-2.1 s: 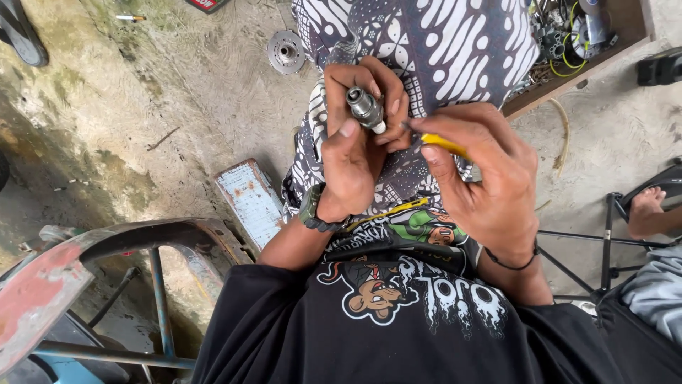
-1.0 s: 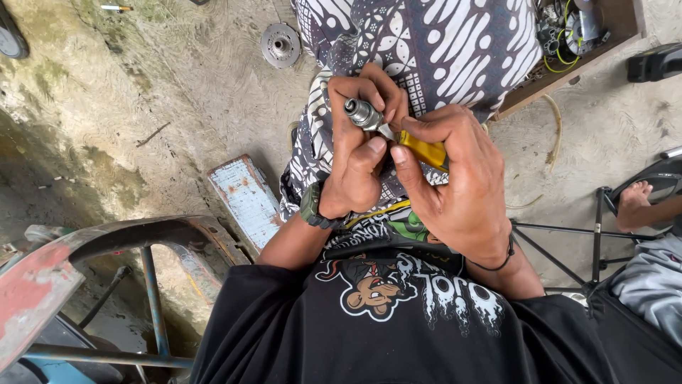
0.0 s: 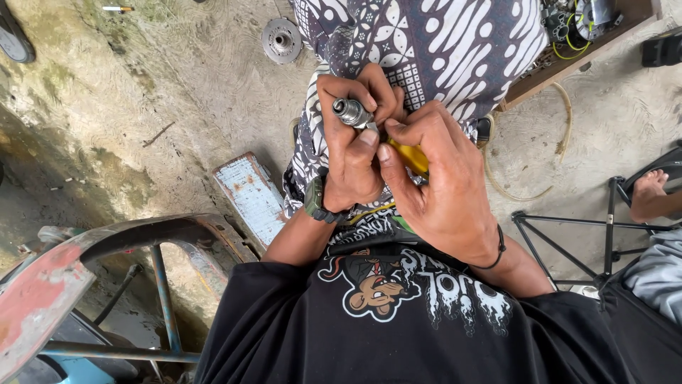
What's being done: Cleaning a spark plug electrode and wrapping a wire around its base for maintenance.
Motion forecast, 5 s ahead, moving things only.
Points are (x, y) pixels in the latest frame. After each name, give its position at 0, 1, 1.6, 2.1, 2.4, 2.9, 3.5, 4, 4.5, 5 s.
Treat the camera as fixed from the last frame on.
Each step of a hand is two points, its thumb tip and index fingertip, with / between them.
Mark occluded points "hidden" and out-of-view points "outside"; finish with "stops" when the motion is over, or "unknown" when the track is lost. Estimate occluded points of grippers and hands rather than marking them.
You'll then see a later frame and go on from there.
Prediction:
spark plug: (355, 114) (357, 111) (356, 113) (355, 112) (357, 112) (358, 121) (341, 111) (346, 108) (352, 102) (360, 105)
yellow utility knife: (408, 155) (409, 154) (410, 154) (408, 153) (407, 155) (411, 153) (430, 147) (410, 135) (410, 140) (415, 138)
left hand: (375, 127)/(368, 109) (376, 124)/(368, 107) (377, 123)/(369, 107) (376, 123)/(367, 107) (374, 124)/(370, 106) (378, 122)/(371, 114) (354, 120)/(356, 106) (337, 123)/(351, 105) (345, 109)/(358, 95) (365, 119)/(369, 89)
right hand: (383, 145)/(398, 143) (385, 144)/(401, 144) (384, 144)/(400, 142) (385, 142)/(400, 144) (382, 144)/(398, 146) (388, 142)/(399, 140) (401, 147)/(413, 131) (399, 141)/(397, 99) (391, 148)/(398, 100) (393, 148)/(401, 90)

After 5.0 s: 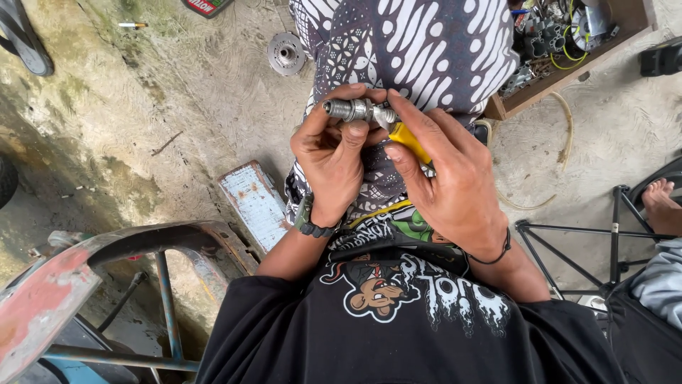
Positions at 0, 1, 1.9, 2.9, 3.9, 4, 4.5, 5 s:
spark plug: (357, 110) (361, 114) (366, 124) stops
left hand: (361, 123)/(365, 96) (370, 131)/(370, 133) (381, 134)/(377, 116) (381, 130)/(375, 114) (381, 131)/(376, 115) (381, 130)/(375, 115) (381, 132)/(379, 115) (379, 127)/(376, 113)
right hand: (388, 150)/(396, 95) (385, 142)/(389, 102) (389, 135)/(387, 99) stops

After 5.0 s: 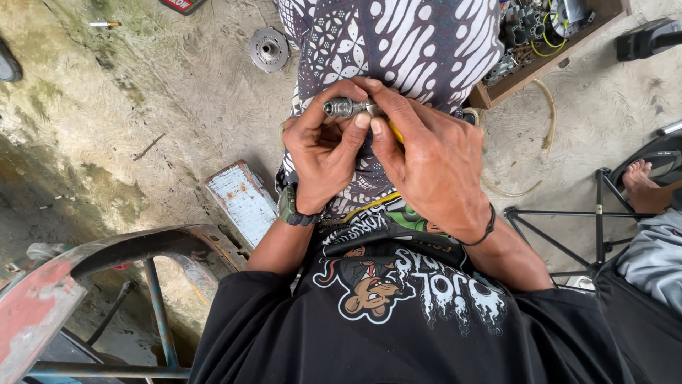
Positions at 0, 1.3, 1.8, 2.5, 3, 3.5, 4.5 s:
spark plug: (353, 108) (358, 112) (360, 112) (363, 117) (362, 102) stops
yellow utility knife: (394, 129) (401, 134) (401, 135) (409, 128) (410, 133) (401, 133) (397, 135)
left hand: (367, 114)/(363, 100) (371, 118)/(366, 99) (372, 119)/(370, 100) (383, 127)/(380, 103) (371, 116)/(368, 69) (369, 115)/(378, 84) (362, 114)/(377, 90)
right hand: (377, 119)/(371, 79) (383, 124)/(376, 85) (380, 124)/(374, 85) (390, 110)/(383, 88) (391, 124)/(386, 88) (385, 123)/(379, 93) (381, 124)/(377, 101)

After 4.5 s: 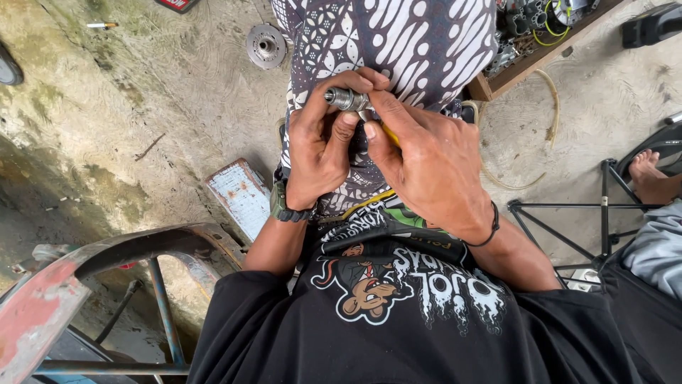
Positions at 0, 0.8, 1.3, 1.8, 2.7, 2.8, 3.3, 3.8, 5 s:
spark plug: (353, 101) (349, 97) (349, 101) (352, 108) (353, 104) (354, 103) (356, 104) (350, 100) (395, 104)
yellow utility knife: (389, 132) (386, 131) (388, 133) (392, 130) (390, 132) (390, 132) (394, 133) (386, 131) (461, 131)
left hand: (350, 112)/(367, 86) (349, 109)/(365, 85) (357, 120)/(369, 71) (361, 119)/(372, 90) (359, 117)/(373, 84) (360, 118)/(373, 86) (361, 119)/(376, 84) (358, 114)/(369, 84) (403, 121)/(405, 85)
right hand: (372, 121)/(368, 98) (367, 119)/(367, 87) (372, 122)/(369, 91) (372, 116)/(371, 96) (376, 121)/(372, 98) (378, 123)/(372, 99) (378, 125)/(372, 97) (371, 120)/(368, 100) (438, 119)/(413, 95)

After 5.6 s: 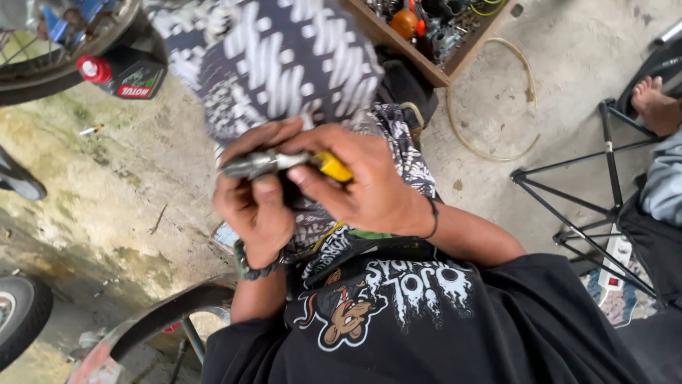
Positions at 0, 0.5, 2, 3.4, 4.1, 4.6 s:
spark plug: (264, 163) (152, 169) (173, 196) (204, 172) (236, 155) (241, 153)
yellow utility knife: (329, 165) (327, 151) hidden (334, 226) stops
yellow-handled wire brush: (328, 234) (328, 234) (278, 275) (341, 119) (299, 128) (283, 156)
left hand: (268, 184)/(276, 136) (141, 184)/(164, 150) (164, 204)/(170, 174) (225, 181)/(218, 161) (260, 175)/(260, 142) (266, 178)/(261, 143)
right hand: (294, 172)/(290, 151) (306, 164)/(305, 157) (317, 260)/(309, 259) (353, 139)/(354, 123) (326, 121)/(334, 98) (304, 149)/(312, 122)

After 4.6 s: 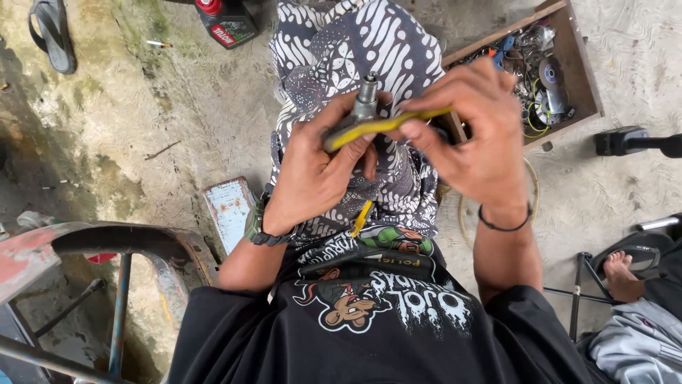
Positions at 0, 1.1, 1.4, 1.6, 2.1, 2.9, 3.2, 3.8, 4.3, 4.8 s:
spark plug: (365, 101) (375, 108) (368, 107) (356, 109) (349, 113) (359, 109) (340, 116) (358, 101) (330, 106) (307, 110)
yellow-handled wire brush: (389, 124) (413, 120) (408, 117) (419, 108) (427, 103) (408, 117) (472, 72) (406, 179) (366, 190) (361, 183)
left hand: (373, 130)/(384, 103) (356, 137)/(375, 113) (355, 137)/(371, 112) (353, 136)/(376, 124) (345, 142)/(365, 145) (356, 142)/(375, 146) (344, 143)/(367, 147) (361, 132)/(388, 106) (334, 136)/(364, 116) (312, 137)/(339, 122)
right hand: (409, 127)/(418, 114) (410, 128)/(430, 107) (410, 124)/(431, 98) (413, 125)/(439, 98) (421, 115)/(443, 98) (418, 119)/(434, 103) (468, 81)/(483, 81) (419, 178)/(416, 172) (353, 211)/(367, 199) (344, 225)/(354, 209)

